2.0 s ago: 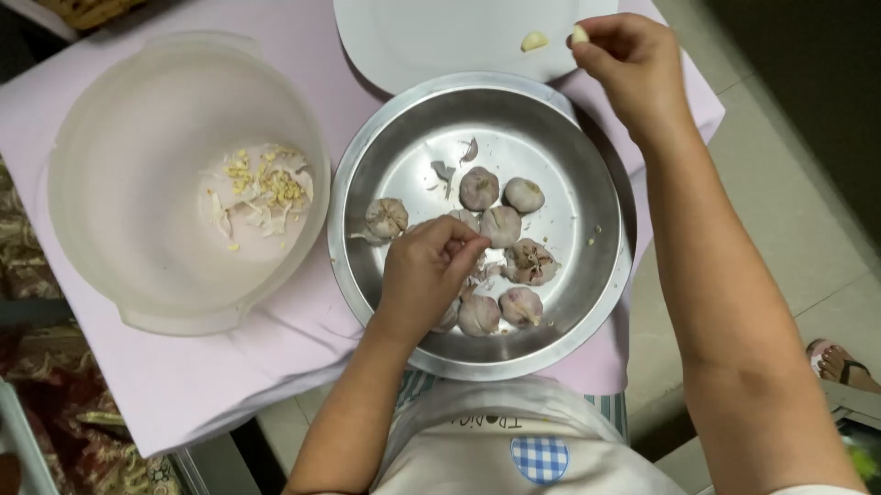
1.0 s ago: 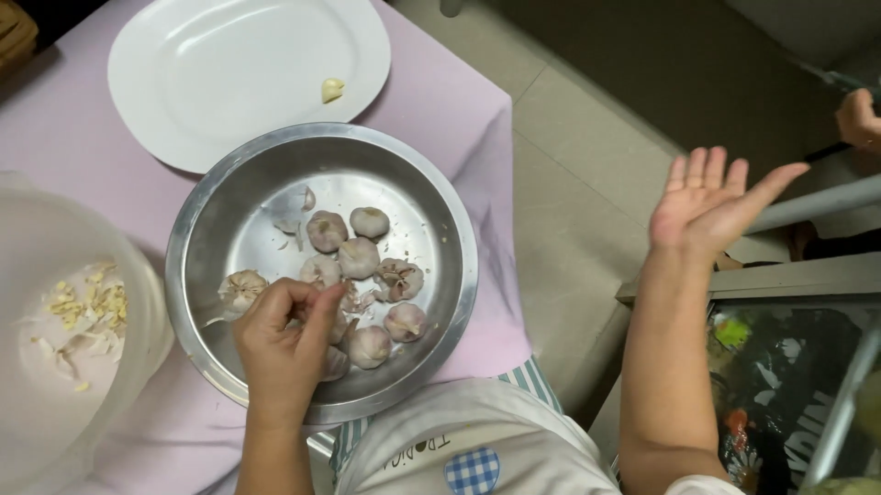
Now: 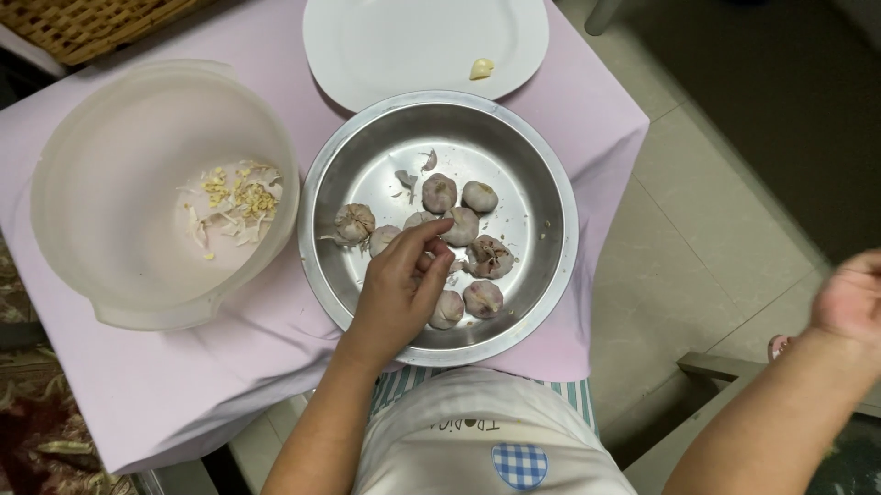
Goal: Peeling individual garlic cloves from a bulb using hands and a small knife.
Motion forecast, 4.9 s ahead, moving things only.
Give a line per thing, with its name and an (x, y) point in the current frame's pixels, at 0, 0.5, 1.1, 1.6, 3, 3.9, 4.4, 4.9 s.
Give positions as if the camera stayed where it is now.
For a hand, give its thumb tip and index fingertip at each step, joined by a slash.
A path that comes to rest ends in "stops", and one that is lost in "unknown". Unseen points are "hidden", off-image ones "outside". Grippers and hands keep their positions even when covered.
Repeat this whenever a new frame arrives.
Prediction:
small knife with green handle: hidden (383, 196) (359, 210) (390, 181) (459, 221) (404, 189) (397, 182) (388, 169)
peeled garlic clove: (483, 63) (483, 63) (476, 74) (481, 124) (471, 214) (495, 141) (496, 39) (483, 31)
peeled garlic clove: (479, 73) (479, 73) (479, 73) (479, 73) (479, 73) (479, 73) (479, 73) (458, 84)
left hand: (447, 256)/(451, 223) (407, 201)/(404, 168) (363, 212)/(374, 197) (387, 207)/(413, 214) (467, 233)/(442, 240) (415, 193)/(396, 216) (402, 197)/(396, 177) (390, 184)/(391, 142)

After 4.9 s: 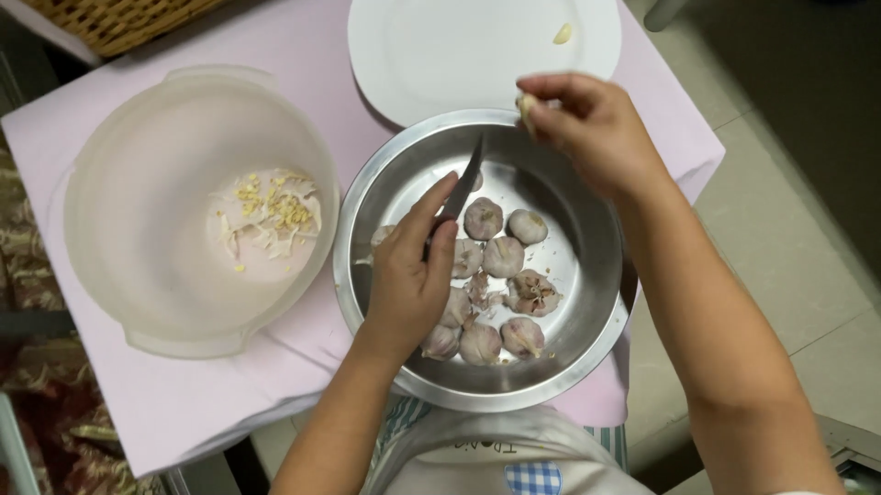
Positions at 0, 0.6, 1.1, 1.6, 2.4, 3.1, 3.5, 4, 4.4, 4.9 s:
small knife with green handle: (449, 210) (498, 275) (501, 278) (513, 282) (441, 241) (448, 263) (491, 289) (498, 282) (455, 274) (455, 270)
peeled garlic clove: (527, 109) (514, 271) (509, 284) (502, 290) (514, 79) (514, 79) (514, 79) (514, 79) hidden hidden
partly opened garlic bulb: (531, 293) (531, 293) (531, 293) (531, 293) (531, 293) (524, 303) (526, 277) (528, 281) (520, 281) (521, 337)
left hand: (450, 228)/(454, 180) (502, 297)/(497, 246) (499, 300)/(503, 250) (498, 296)/(514, 259) (436, 270)/(440, 216) (458, 292)/(448, 251) (518, 316)/(497, 298) (509, 292)/(498, 295) (465, 259)/(483, 260) (476, 268)/(486, 268)
right hand: (528, 110)/(521, 90) (520, 281)/(519, 259) (511, 285)/(509, 266) (502, 283)/(496, 260) (558, 132)/(544, 149) (513, 338)/(507, 287) (523, 300)/(523, 249) (524, 292)/(530, 248) (528, 290)/(530, 247) (494, 303)/(499, 265)

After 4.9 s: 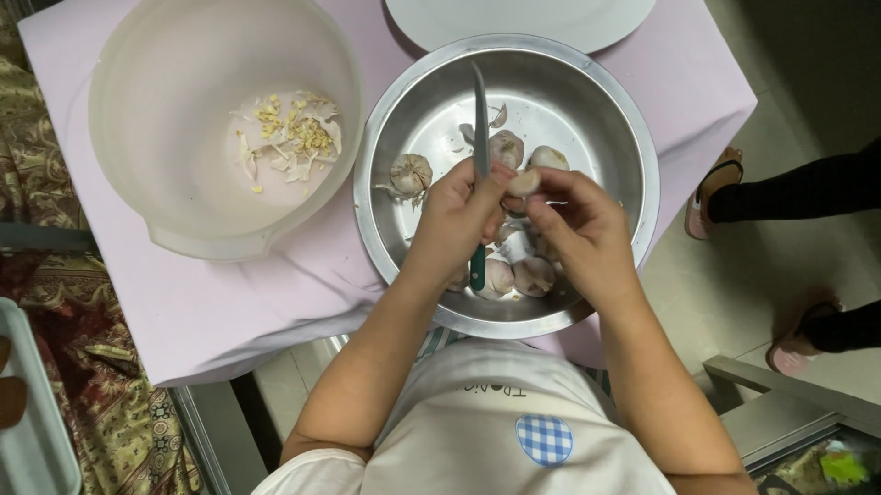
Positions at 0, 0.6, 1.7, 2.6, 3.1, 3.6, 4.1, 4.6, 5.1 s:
small knife with green handle: (480, 176) (475, 163) (519, 186) (547, 201) (543, 198) (547, 197) (554, 199) (556, 188) (559, 188)
garlic clove with papery skin: (523, 183) (546, 182) (536, 194) (554, 187) (557, 182) (557, 182) (561, 184) (558, 180) (568, 177)
left hand: (503, 173)/(511, 177) (484, 185)/(475, 158) (535, 199)/(533, 177) (548, 211)/(561, 170) (541, 209)/(557, 170) (544, 208)/(557, 172) (551, 210)/(566, 177) (551, 199)/(567, 165) (554, 200)/(570, 162)
right hand: (519, 206)/(527, 170) (543, 196)/(547, 154) (544, 205)/(537, 167) (555, 190)/(551, 158) (557, 186)/(553, 152) (555, 186)/(554, 152) (559, 198)/(582, 135) (563, 186)/(565, 151) (565, 183)/(570, 148)

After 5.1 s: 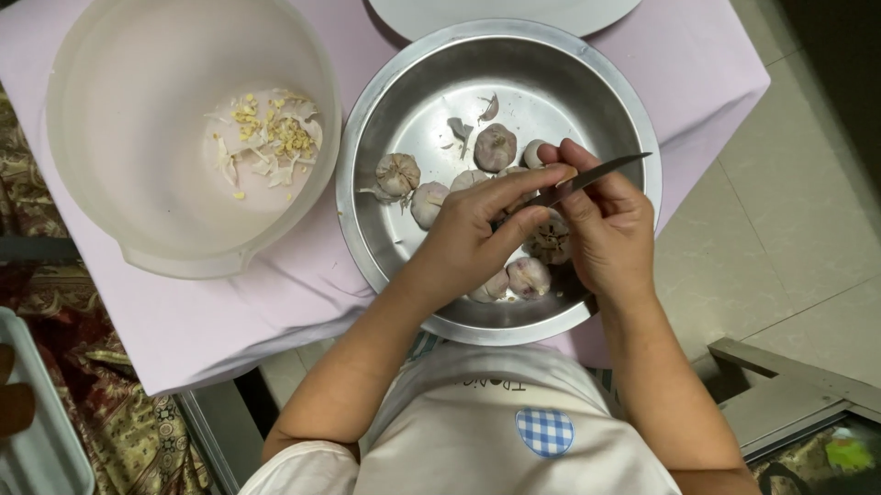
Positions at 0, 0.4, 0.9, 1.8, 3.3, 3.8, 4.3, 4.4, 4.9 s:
small knife with green handle: (553, 194) (544, 204) (541, 197) (540, 211) (551, 199) (548, 200) (549, 200) (547, 200) (510, 169)
left hand: (548, 206)/(564, 165) (531, 220)/(551, 182) (542, 220)/(555, 174) (538, 225)/(565, 179) (548, 209)/(566, 169) (546, 215)/(563, 173) (546, 216)/(573, 178) (541, 212)/(568, 174) (508, 182)/(524, 141)
right hand: (561, 184)/(566, 145) (548, 200)/(558, 155) (551, 193)/(559, 151) (542, 205)/(552, 160) (561, 183)/(571, 146) (566, 188)/(571, 149) (577, 189)/(569, 162) (575, 189)/(568, 164) (565, 198)/(561, 167)

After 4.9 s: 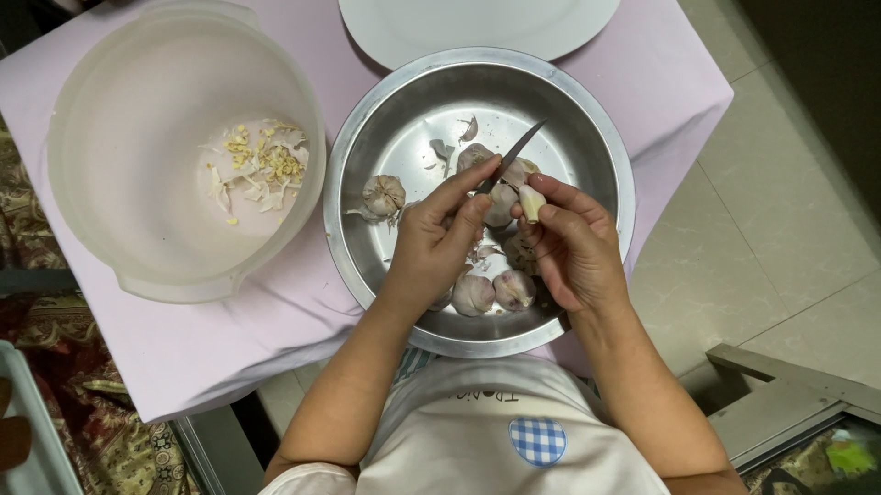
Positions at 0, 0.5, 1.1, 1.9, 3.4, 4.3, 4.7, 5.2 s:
small knife with green handle: (483, 187) (462, 183) (511, 225) (509, 225) (491, 230) (509, 226) (513, 220) (505, 232)
left hand: (482, 199)/(494, 161) (460, 199)/(468, 154) (513, 239)/(530, 192) (500, 238)/(525, 196) (484, 253)/(491, 192) (500, 243)/(522, 200) (500, 237)/(525, 202) (500, 246)/(522, 198)

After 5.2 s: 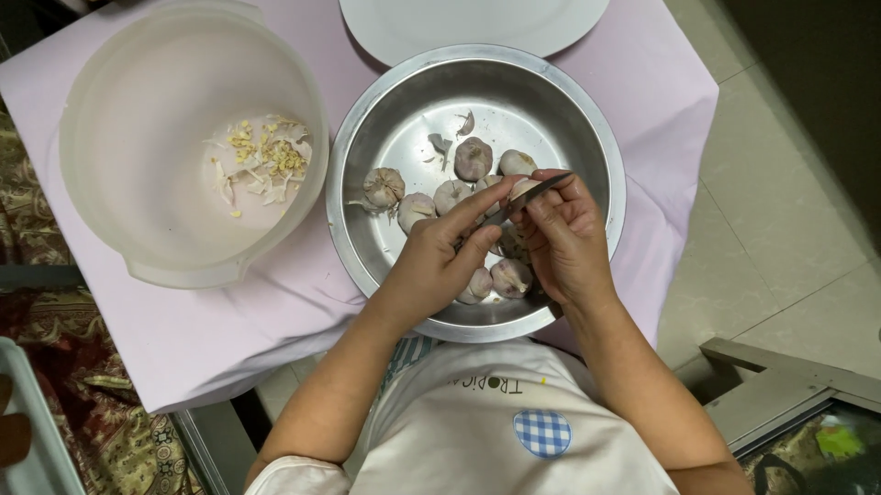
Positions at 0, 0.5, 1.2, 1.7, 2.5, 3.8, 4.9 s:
small knife with green handle: (501, 213) (490, 192) (453, 175) (492, 218) (496, 219) stops
left hand: (496, 226)/(517, 180) (471, 215)/(498, 184) (462, 209)/(473, 163) (490, 231)/(511, 184) (485, 226)/(505, 196) (500, 229)/(522, 179) (498, 234)/(524, 186)
right hand: (532, 199)/(539, 179) (523, 208)/(531, 186) (530, 199)/(523, 184) (527, 212)/(529, 183) (535, 198)/(529, 165) (533, 204)/(531, 162) (532, 204)/(521, 163)

